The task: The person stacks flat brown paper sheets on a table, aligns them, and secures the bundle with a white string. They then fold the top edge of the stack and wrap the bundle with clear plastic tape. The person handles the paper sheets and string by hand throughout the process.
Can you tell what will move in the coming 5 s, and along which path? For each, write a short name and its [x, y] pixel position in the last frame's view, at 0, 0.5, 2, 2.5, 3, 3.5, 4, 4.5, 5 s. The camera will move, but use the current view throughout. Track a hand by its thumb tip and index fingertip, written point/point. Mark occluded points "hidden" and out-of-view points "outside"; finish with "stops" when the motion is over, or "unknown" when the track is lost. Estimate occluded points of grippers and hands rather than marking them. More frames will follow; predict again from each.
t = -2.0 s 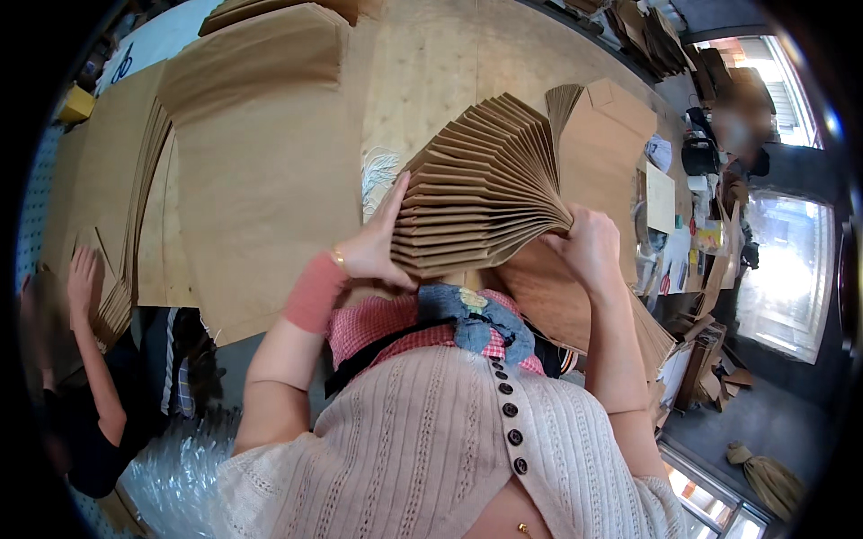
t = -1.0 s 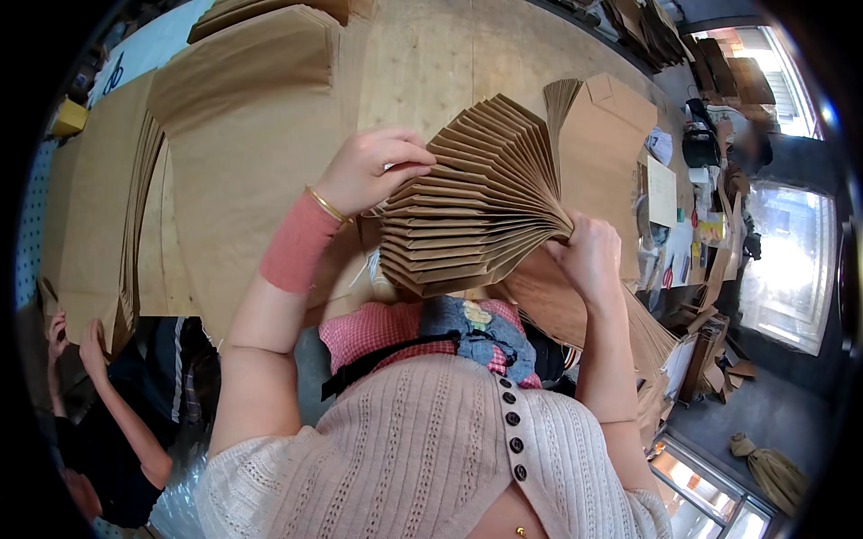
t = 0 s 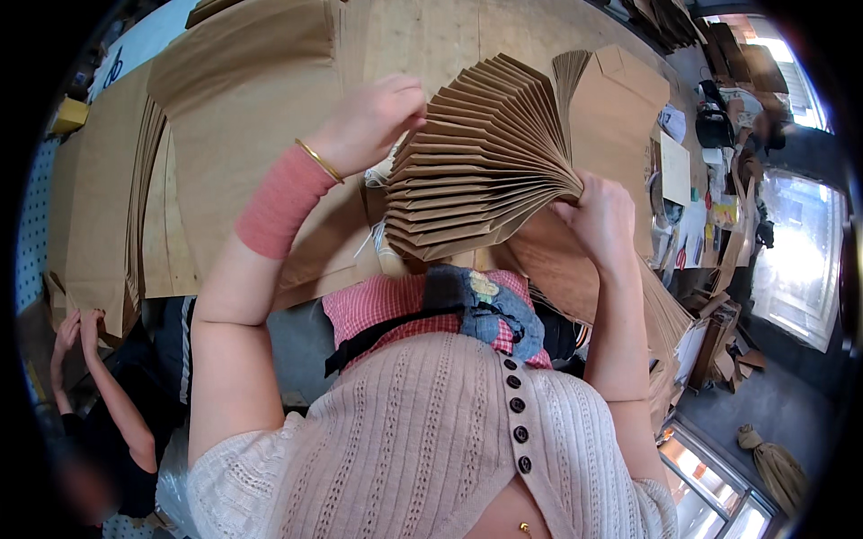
stack of brown paper bags: [491, 162] [492, 164] [492, 166] [497, 162] [501, 159] [502, 165] [503, 169] [501, 168] [489, 132]
left hand: [416, 118]/[410, 112] [427, 289]/[419, 269] [428, 214]/[434, 188] [435, 173]/[431, 159] [446, 153]/[442, 146] [459, 125]/[454, 116] [479, 105]/[483, 91] [488, 88]/[488, 84] [570, 209]/[615, 134]

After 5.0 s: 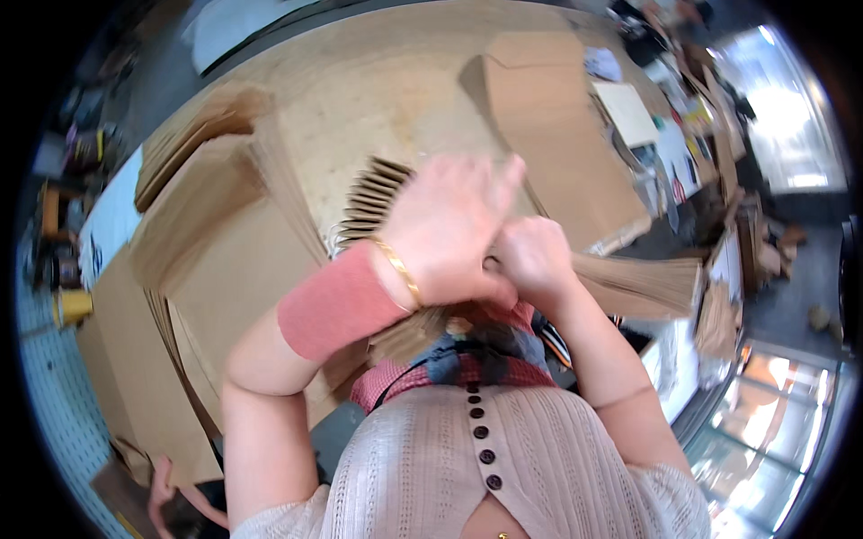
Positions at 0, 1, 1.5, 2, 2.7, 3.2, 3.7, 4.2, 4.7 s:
stack of brown paper bags: [405, 222] [516, 334] [550, 369] [699, 374] [548, 134] [572, 166] [564, 173] [586, 147] [585, 158]
left hand: [495, 264]/[503, 167] [457, 370]/[461, 369] [591, 459]/[602, 439] [649, 394]/[663, 380] [531, 189]/[524, 195] [504, 212]/[512, 210] [489, 220]/[495, 209] [549, 136]/[512, 147] [583, 201]/[548, 197]
right hand: [492, 257]/[497, 242] [461, 287]/[451, 282] [558, 377]/[548, 374] [713, 336]/[707, 334] [584, 134]/[584, 133] [611, 152]/[604, 159] [617, 172]/[604, 178] [621, 118]/[611, 118] [624, 171]/[620, 162]

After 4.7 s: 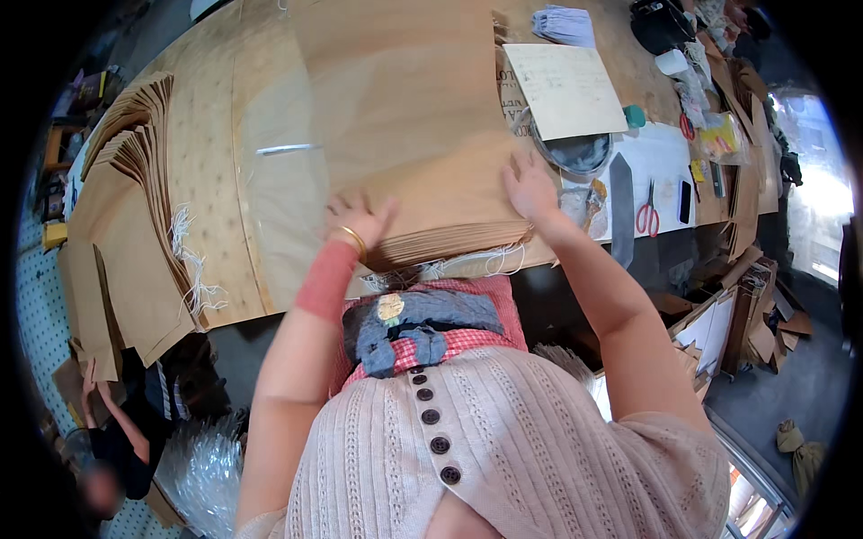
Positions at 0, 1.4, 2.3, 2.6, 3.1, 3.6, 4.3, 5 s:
stack of brown paper bags: [418, 141] [394, 111] [436, 243] stops
single brown paper bag: [128, 263] [128, 263] [130, 284] [107, 343] [172, 357] [160, 72] [457, 94] [445, 104]
left hand: [392, 205]/[355, 193] [362, 231]/[347, 220] [191, 318]/[187, 320] [160, 389]/[152, 385] [136, 468]/[127, 462] unknown
right hand: [509, 167]/[516, 153] [525, 180]/[531, 165] [504, 199]/[499, 191] [270, 296]/[233, 264] [222, 265]/[216, 261] unknown

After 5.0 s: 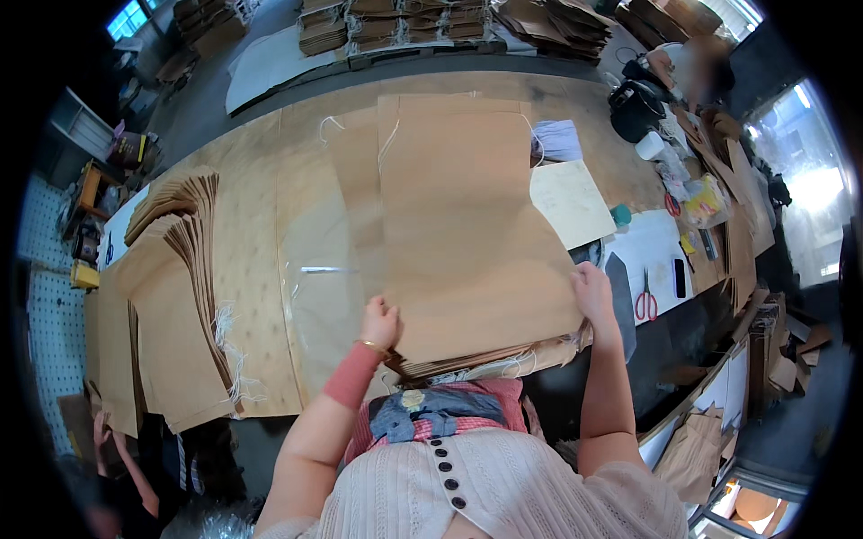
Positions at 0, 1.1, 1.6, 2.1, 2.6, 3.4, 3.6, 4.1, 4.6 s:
stack of brown paper bags: [465, 361] [465, 361] [465, 361] [460, 357] [442, 266] [423, 255] [418, 254] [424, 264] [424, 264]
single brown paper bag: [465, 236] [431, 231] [439, 249] [430, 252] [429, 249] [415, 253] [410, 251] [418, 261] [418, 261]
clear plastic tying strip: [324, 269] [324, 269] [324, 269] [324, 269] [324, 269] [324, 269] [324, 269] [334, 268] [344, 266]
left hand: [395, 307]/[387, 301] [367, 315]/[361, 310] [369, 322]/[373, 316] [411, 329]/[403, 308] [398, 337]/[377, 320] [351, 261]/[349, 273] [345, 267]/[340, 280] [336, 289]/[340, 278] [336, 280]/[335, 281]
right hand: [569, 274]/[573, 274] [534, 279]/[538, 278] [531, 285]/[526, 278] [482, 308]/[486, 289] [510, 312]/[515, 286] [483, 240]/[495, 239] [485, 241]/[494, 238] [520, 277]/[517, 278] [513, 233]/[514, 236]

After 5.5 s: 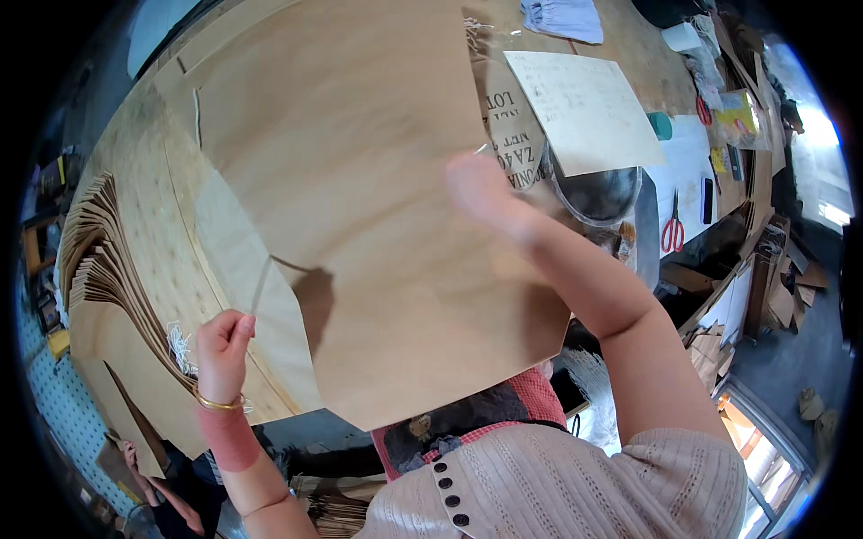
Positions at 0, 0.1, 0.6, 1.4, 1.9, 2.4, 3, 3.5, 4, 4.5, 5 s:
stack of brown paper bags: [378, 216] [356, 229] [307, 288] [331, 242] [330, 239] [342, 246] [341, 250] [348, 247] [342, 248] [327, 231] [340, 240]
single brown paper bag: [371, 216] [349, 228] [299, 279] [272, 255] [278, 252] [285, 253] [291, 257] [297, 249] [292, 254] [287, 245] [302, 250]
clear plastic tying strip: [260, 286] [252, 301] [173, 367] [394, 215] [379, 202] [374, 241] [367, 209] [381, 230] [387, 233] [396, 358] [386, 246]
left hand: [243, 314]/[241, 334] [237, 324]/[237, 342] [164, 380]/[171, 389] [384, 216]/[390, 220] [364, 212]/[362, 216] [377, 223]/[381, 226] [390, 241]/[394, 232] [364, 211]/[376, 226] [362, 218]/[374, 244] [385, 314]/[362, 328] [396, 244]/[396, 245]
right hand: [458, 190]/[458, 193] [437, 203]/[437, 206] [374, 252]/[377, 252] [396, 221]/[391, 219] [436, 212]/[437, 218] [400, 218]/[399, 223] [393, 223]/[385, 218] [406, 202]/[403, 218] [406, 229]/[413, 238] [377, 266]/[404, 288] [392, 242]/[401, 253]

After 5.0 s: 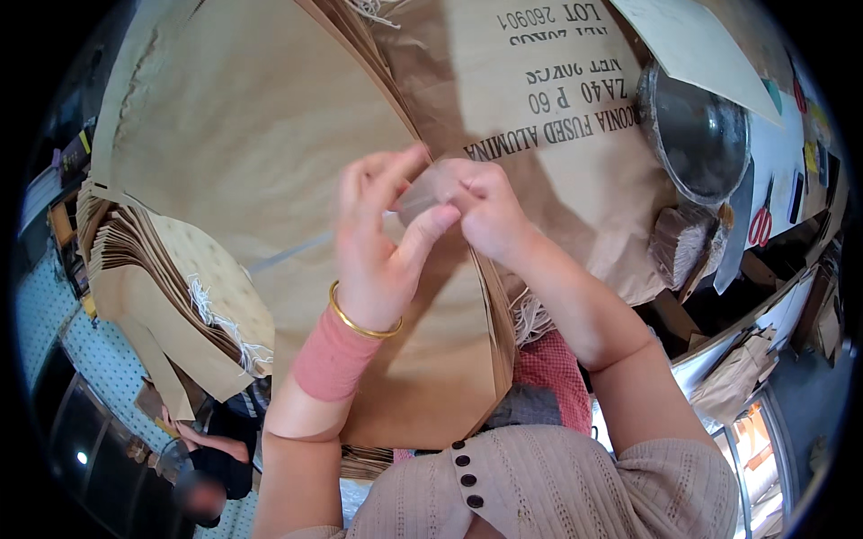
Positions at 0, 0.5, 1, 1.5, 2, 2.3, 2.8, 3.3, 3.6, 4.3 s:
stack of brown paper bags: [351, 189] [366, 186] [368, 189] [376, 190] [383, 187] [378, 190] [373, 191] [375, 188] [377, 194] [337, 205]
single brown paper bag: [303, 202] [304, 202] [306, 199] [316, 196] [330, 197] [326, 199] [322, 200] [330, 200] [334, 207] [320, 207]
clear plastic tying strip: [421, 193] [445, 171] [448, 185] [446, 198] [434, 185] [424, 186] [428, 189] [434, 175] [433, 172] [397, 185]
left hand: [428, 197]/[429, 197] [430, 177]/[434, 180] [437, 174]/[439, 182] [434, 191]/[432, 186] [417, 176]/[426, 171] [413, 175]/[423, 173] [419, 180]/[425, 171] [418, 178]/[431, 168] [419, 200]/[420, 212] [223, 233]/[236, 235]
right hand: [426, 190]/[439, 205] [461, 182]/[460, 207] [468, 182]/[473, 184] [467, 228]/[469, 227] [461, 191]/[452, 177] [443, 168]/[431, 163] [438, 169]/[434, 164] [445, 165]/[444, 161] [449, 160]/[444, 153] [377, 126]/[415, 102]

